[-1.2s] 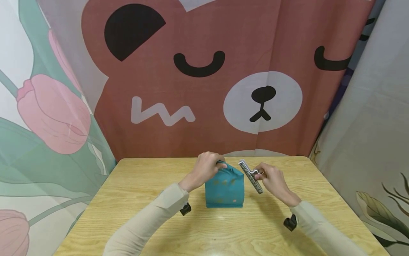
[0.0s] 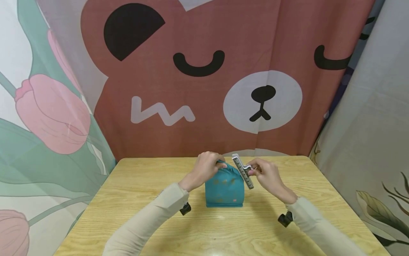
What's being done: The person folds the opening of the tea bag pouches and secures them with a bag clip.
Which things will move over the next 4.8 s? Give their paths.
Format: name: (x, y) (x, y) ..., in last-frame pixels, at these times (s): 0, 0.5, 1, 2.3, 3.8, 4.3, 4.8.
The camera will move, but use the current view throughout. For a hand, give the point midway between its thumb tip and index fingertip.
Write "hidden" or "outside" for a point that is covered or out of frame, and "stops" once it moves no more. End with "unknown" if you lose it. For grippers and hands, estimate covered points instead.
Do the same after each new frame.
piano-patterned bag clip: (243, 171) (241, 171) (240, 170) (240, 170) (236, 164) (235, 165) (233, 166)
left hand: (230, 165) (230, 165) (229, 164) (225, 164) (220, 160) stops
right hand: (250, 169) (247, 169) (247, 169) (245, 167) (242, 160) (242, 163) (238, 163)

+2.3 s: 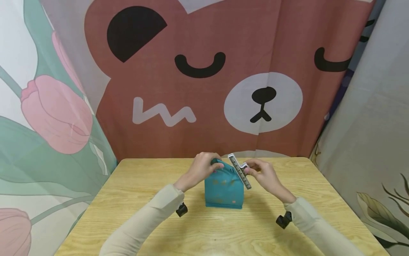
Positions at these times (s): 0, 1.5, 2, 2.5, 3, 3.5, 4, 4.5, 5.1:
piano-patterned bag clip: (240, 171) (236, 165) (236, 166) (233, 167) (233, 167) (230, 165) stops
left hand: (226, 165) (221, 161) (222, 163) (222, 162) (221, 159) (220, 159) stops
right hand: (246, 167) (242, 161) (242, 163) (239, 164) (238, 164) (236, 161) stops

